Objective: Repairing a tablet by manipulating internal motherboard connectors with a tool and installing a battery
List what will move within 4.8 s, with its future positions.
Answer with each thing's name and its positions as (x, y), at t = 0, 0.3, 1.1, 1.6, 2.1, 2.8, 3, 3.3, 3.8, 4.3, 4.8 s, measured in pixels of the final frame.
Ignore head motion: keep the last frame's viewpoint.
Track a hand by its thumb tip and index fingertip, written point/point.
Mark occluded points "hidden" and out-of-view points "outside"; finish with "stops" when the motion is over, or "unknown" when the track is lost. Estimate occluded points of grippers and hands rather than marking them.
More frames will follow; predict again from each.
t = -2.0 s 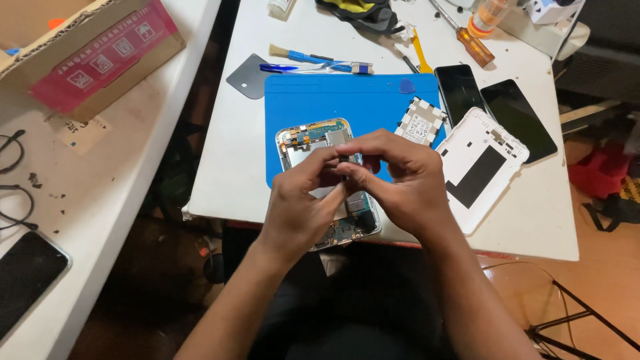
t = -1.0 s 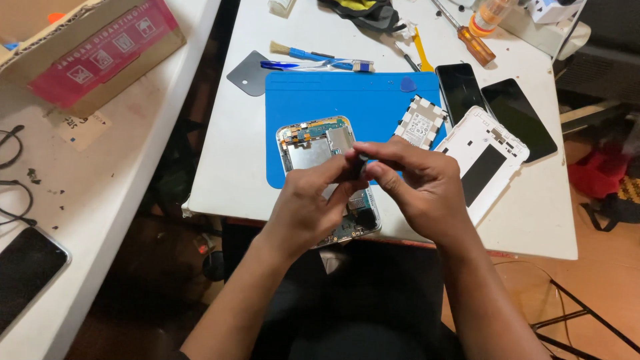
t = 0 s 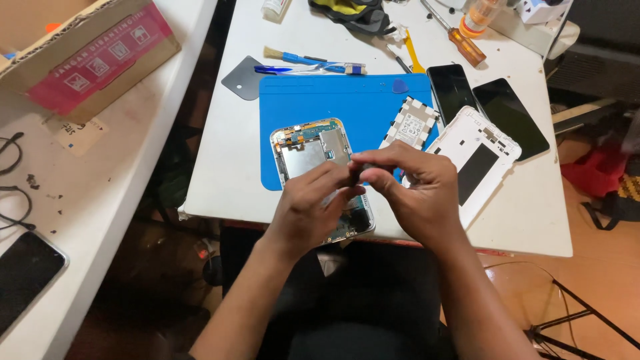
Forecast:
black precision screwdriver: (355, 172) (342, 167) (275, 67) (323, 69) (307, 63) (310, 148) (312, 150) (313, 149) (314, 149) (310, 138) (358, 167)
left hand: (361, 185)/(368, 176) (349, 183)/(345, 142) (296, 61)/(282, 66) (348, 70)/(334, 69) (335, 62)/(319, 63) (330, 158)/(303, 118) (330, 159)/(305, 118) (332, 163)/(304, 119) (330, 163)/(317, 135) (326, 152)/(308, 124) (365, 189)/(362, 147)
right hand: (358, 171)/(357, 158) (381, 154)/(368, 155) (342, 190)/(339, 178) (349, 188)/(343, 181) (351, 185)/(348, 180) (355, 183)/(355, 171) (359, 177)/(356, 170) (359, 178)/(356, 171) (355, 179)/(354, 171) (368, 176)/(356, 168) (365, 199)/(364, 187)

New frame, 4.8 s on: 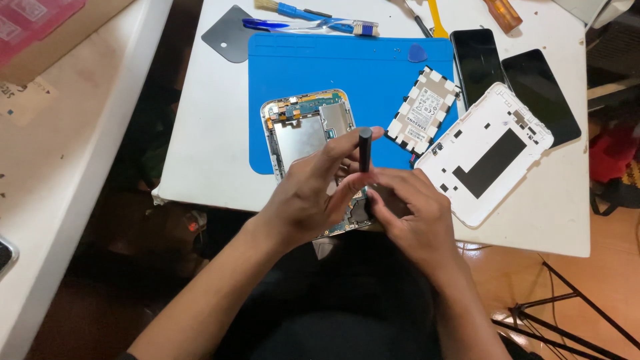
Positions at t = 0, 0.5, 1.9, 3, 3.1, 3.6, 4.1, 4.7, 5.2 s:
black precision screwdriver: (365, 156) (371, 151) (356, 140) (357, 143) (355, 141) (346, 137) (345, 136) (349, 139) (360, 150)
left hand: (371, 182)/(372, 132) (370, 178)/(378, 127) (367, 170)/(363, 113) (368, 171)/(367, 113) (368, 171)/(364, 112) (363, 162)/(354, 105) (362, 161)/(352, 106) (363, 163)/(360, 109) (363, 178)/(372, 117)

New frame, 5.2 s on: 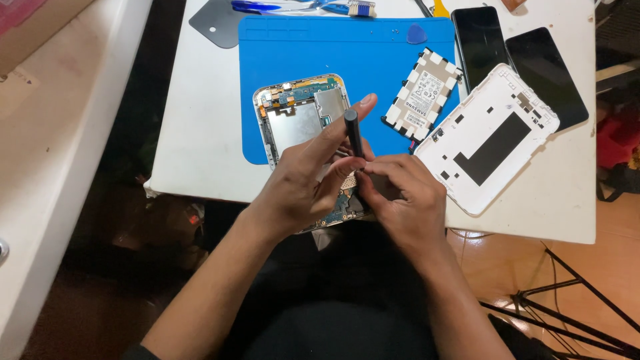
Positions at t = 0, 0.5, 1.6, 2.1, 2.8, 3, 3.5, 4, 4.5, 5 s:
black precision screwdriver: (355, 138) (354, 135) (352, 128) (342, 124) (343, 128) (344, 129) (345, 134) (348, 133) stops
left hand: (359, 167)/(366, 103) (357, 162)/(365, 98) (355, 162)/(339, 85) (349, 149)/(324, 74) (353, 158)/(329, 85) (358, 159)/(331, 85) (363, 166)/(341, 116) (361, 163)/(347, 109) (362, 163)/(351, 111) (364, 165)/(356, 113)
right hand: (360, 174)/(362, 165) (361, 174)/(365, 166) (364, 175)/(362, 165) (363, 178)/(362, 167) (363, 176)/(362, 169) (362, 175)/(362, 169) (363, 177)/(363, 167) (364, 177)/(363, 165) (378, 175)/(363, 165) (368, 179)/(363, 167)

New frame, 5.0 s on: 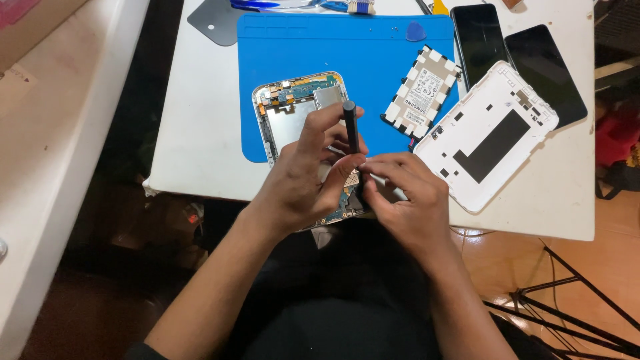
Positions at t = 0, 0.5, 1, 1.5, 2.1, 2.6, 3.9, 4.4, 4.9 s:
black precision screwdriver: (352, 133) (357, 133) (355, 135) (355, 137) (371, 144) (372, 145) (373, 155) (380, 141) (380, 137)
left hand: (363, 163)/(356, 110) (362, 167)/(353, 92) (363, 166)/(359, 103) (354, 164)/(365, 134) (372, 169)/(377, 147) (360, 168)/(368, 153) (382, 184)/(377, 139) (372, 168)/(369, 158) (361, 163)/(371, 154)
right hand: (368, 177)/(362, 165) (369, 176)/(360, 168) (371, 177)/(363, 168) (363, 120)/(345, 109) (362, 151)/(380, 126) (387, 144)/(366, 111) (373, 157)/(380, 132) (359, 153)/(389, 129) (357, 139)/(375, 128)

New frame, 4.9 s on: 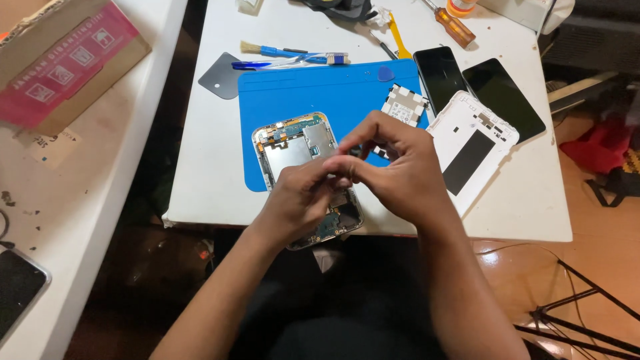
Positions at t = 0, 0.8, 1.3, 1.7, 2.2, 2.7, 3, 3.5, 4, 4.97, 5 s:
black precision screwdriver: (350, 160) (342, 168) (344, 173) (352, 168) (346, 173) (344, 176) (344, 167) (296, 146) (262, 130) (246, 130) (250, 131)
left hand: (341, 183)/(348, 175) (348, 188)/(343, 173) (346, 188)/(336, 188) (349, 188)/(355, 162) (350, 195)/(348, 174) (343, 191)/(349, 177) (349, 192)/(349, 171) (313, 158)/(308, 130) (285, 139)/(273, 126) (271, 133)/(264, 128) (274, 134)/(268, 127)
right hand: (328, 163)/(342, 153) (341, 171)/(343, 161) (332, 172)/(328, 175) (356, 160)/(346, 156) (342, 176)/(345, 161) (330, 180)/(338, 166) (337, 168)/(344, 146) (357, 185)/(355, 175) (331, 200)/(338, 156) (319, 238)/(332, 169) (317, 246)/(328, 171)

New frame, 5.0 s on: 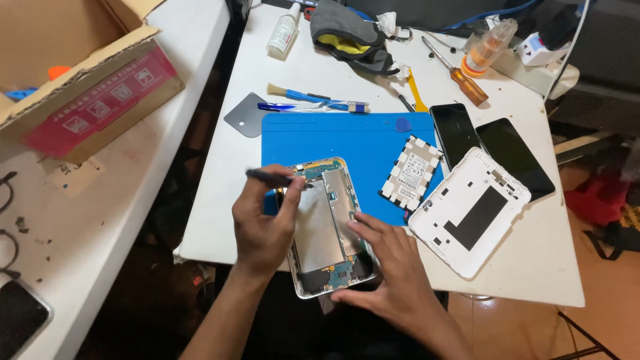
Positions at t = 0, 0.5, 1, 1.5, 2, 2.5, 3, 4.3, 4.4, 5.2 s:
black precision screwdriver: (278, 179) (354, 109) (348, 97) (339, 115) (310, 181) (307, 190) (324, 217) (326, 223) (324, 223) (305, 186)
left hand: (301, 184)/(296, 176) (367, 121)/(365, 115) (362, 106)/(359, 101) (354, 118)/(345, 113) (323, 185)/(315, 176) (319, 192)/(306, 186) (343, 219)/(324, 210) (345, 222)/(327, 216) (345, 224)/(327, 216) (320, 194)/(293, 183)
right hand: (332, 297)/(347, 220) (349, 281)/(345, 229) (352, 278)/(347, 240) (371, 241)/(366, 233) (359, 226)/(359, 211) (366, 225)/(368, 220) (386, 223)/(387, 216) (388, 223)/(390, 217) (387, 224)/(389, 218) (377, 223)/(378, 197)

